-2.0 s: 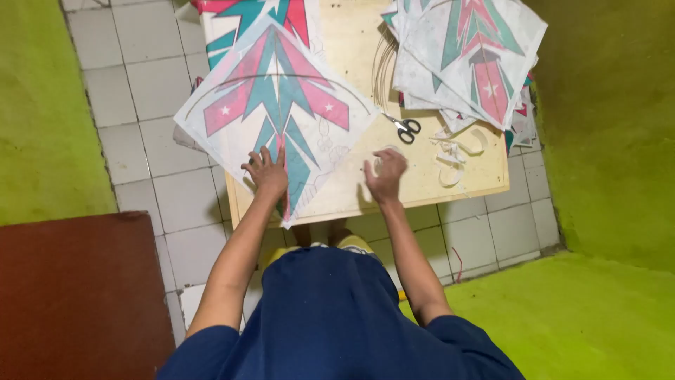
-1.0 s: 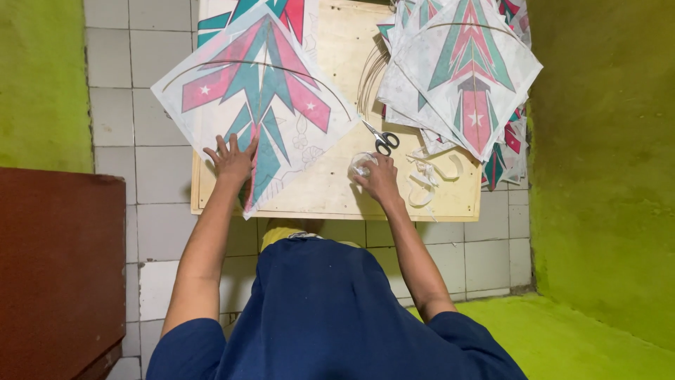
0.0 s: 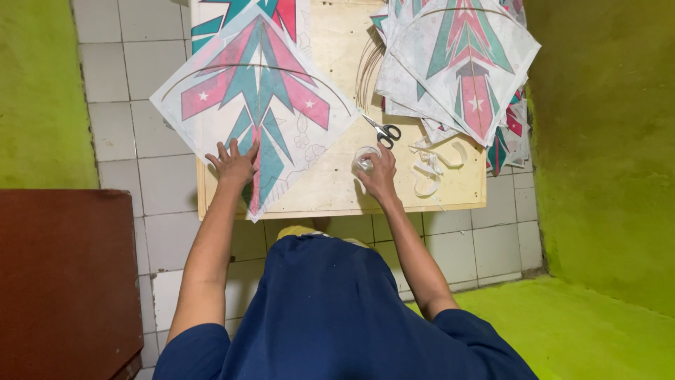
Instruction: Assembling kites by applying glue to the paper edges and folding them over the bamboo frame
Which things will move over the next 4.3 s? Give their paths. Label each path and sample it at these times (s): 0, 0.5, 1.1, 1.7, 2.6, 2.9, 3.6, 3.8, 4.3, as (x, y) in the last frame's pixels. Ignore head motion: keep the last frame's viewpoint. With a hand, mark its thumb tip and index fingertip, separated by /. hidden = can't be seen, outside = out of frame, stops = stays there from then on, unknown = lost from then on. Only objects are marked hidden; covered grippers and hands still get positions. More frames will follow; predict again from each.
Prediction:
left hand: (255, 167)/(257, 144) (254, 167)/(258, 145) (245, 159)/(255, 144) (254, 170)/(257, 146) (253, 165)/(257, 144) (253, 170)/(256, 145) (248, 155)/(258, 144) stops
right hand: (357, 173)/(361, 160) (310, 167)/(322, 147) (299, 171)/(307, 156) (304, 169)/(309, 158) (306, 167)/(313, 152) (310, 167)/(310, 154) (322, 175)/(314, 148) (354, 172)/(351, 152) (357, 166)/(359, 159)

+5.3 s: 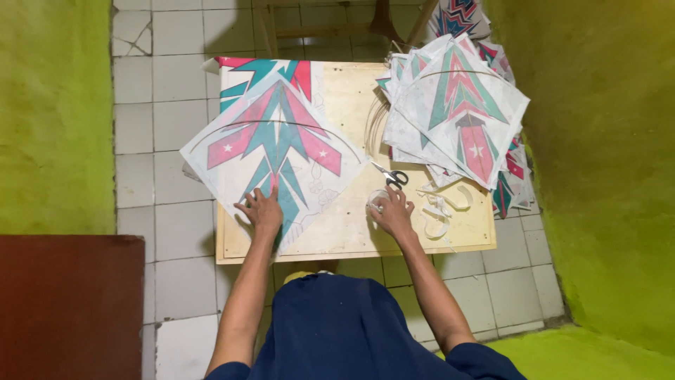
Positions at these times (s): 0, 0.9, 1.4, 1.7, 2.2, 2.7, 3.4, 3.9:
right hand: (370, 210)/(376, 206) (343, 222)/(348, 221) (323, 217)/(337, 196) (323, 217)/(331, 200) (321, 218)/(328, 203) (323, 216)/(333, 198) stops

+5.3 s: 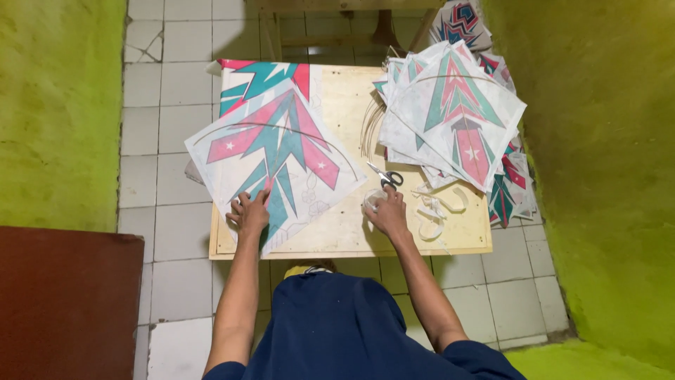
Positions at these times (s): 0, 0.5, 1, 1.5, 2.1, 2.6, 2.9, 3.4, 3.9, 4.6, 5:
right hand: (366, 210)/(374, 207) (367, 209)/(375, 201) (363, 211)/(372, 205) (362, 211)/(372, 205) (358, 212)/(368, 202) (321, 214)/(334, 196) (318, 214)/(327, 200) (314, 216)/(322, 204) (313, 217)/(321, 204) (317, 215)/(329, 198) (312, 223)/(315, 209)

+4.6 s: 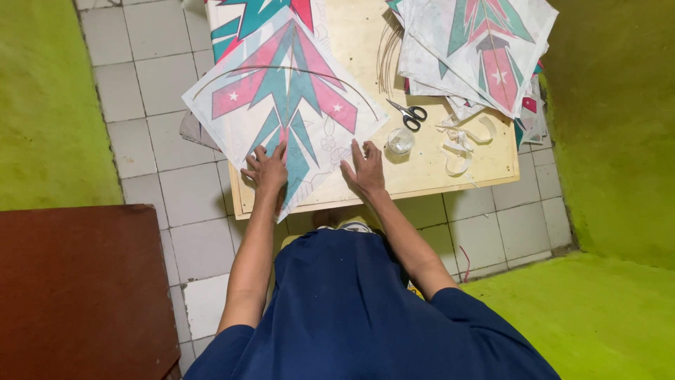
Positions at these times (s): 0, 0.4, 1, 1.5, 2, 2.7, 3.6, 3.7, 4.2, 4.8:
diamond paper kite with pink and teal winged design: (286, 108) (286, 106) (286, 108) (289, 109) (292, 112) (292, 118) stops
left hand: (282, 163)/(283, 147) (283, 162)/(283, 146) (283, 163)/(282, 146) (282, 162)/(284, 146) (279, 168)/(285, 152) (286, 169)/(291, 160) stops
right hand: (342, 162)/(353, 142) (338, 170)/(339, 155) (359, 171)/(363, 156) (398, 155)/(402, 142) (396, 151)/(404, 145) (390, 151)/(397, 142) (359, 172)/(361, 155) (359, 171)/(360, 156) (360, 172)/(362, 152) (361, 167)/(367, 146)

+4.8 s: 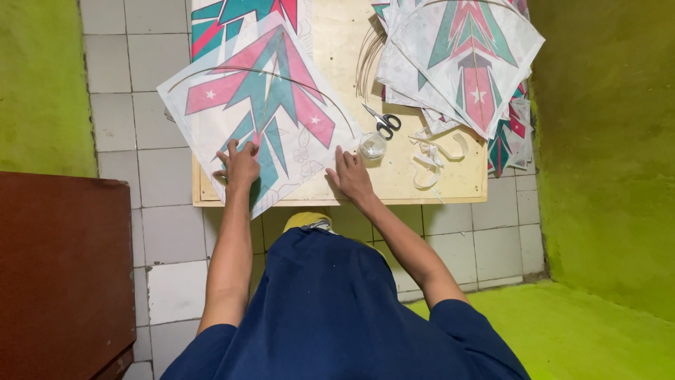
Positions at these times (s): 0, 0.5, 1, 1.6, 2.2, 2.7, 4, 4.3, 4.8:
right hand: (326, 168)/(334, 148) (348, 168)/(352, 154) (361, 160)/(369, 151) (364, 164)/(373, 159) (359, 165)/(370, 159) (358, 165)/(368, 161) (355, 161)/(371, 153) (338, 169)/(347, 161) (327, 173)/(334, 155)

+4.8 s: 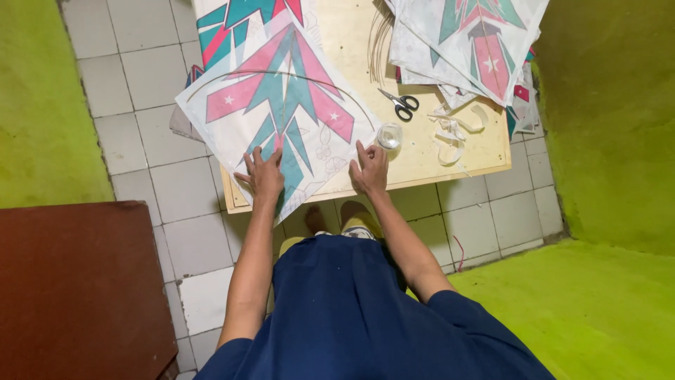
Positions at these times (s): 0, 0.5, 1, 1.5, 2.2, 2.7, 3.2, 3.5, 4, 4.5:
left hand: (274, 169)/(281, 151) (273, 169)/(280, 152) (272, 170)/(279, 152) (273, 167)/(278, 152) (270, 169)/(278, 152) (300, 165)/(304, 154) (337, 153)/(339, 139) (336, 152)/(338, 137) (336, 152)/(338, 136) (332, 159)/(337, 137)
right hand: (352, 161)/(357, 142) (349, 157)/(356, 142) (347, 158)/(352, 145) (344, 158)/(351, 145) (385, 153)/(391, 142) (387, 149)/(394, 142) (396, 148)/(401, 139) (399, 146)/(403, 138) (399, 146)/(407, 135) (369, 164)/(370, 148)

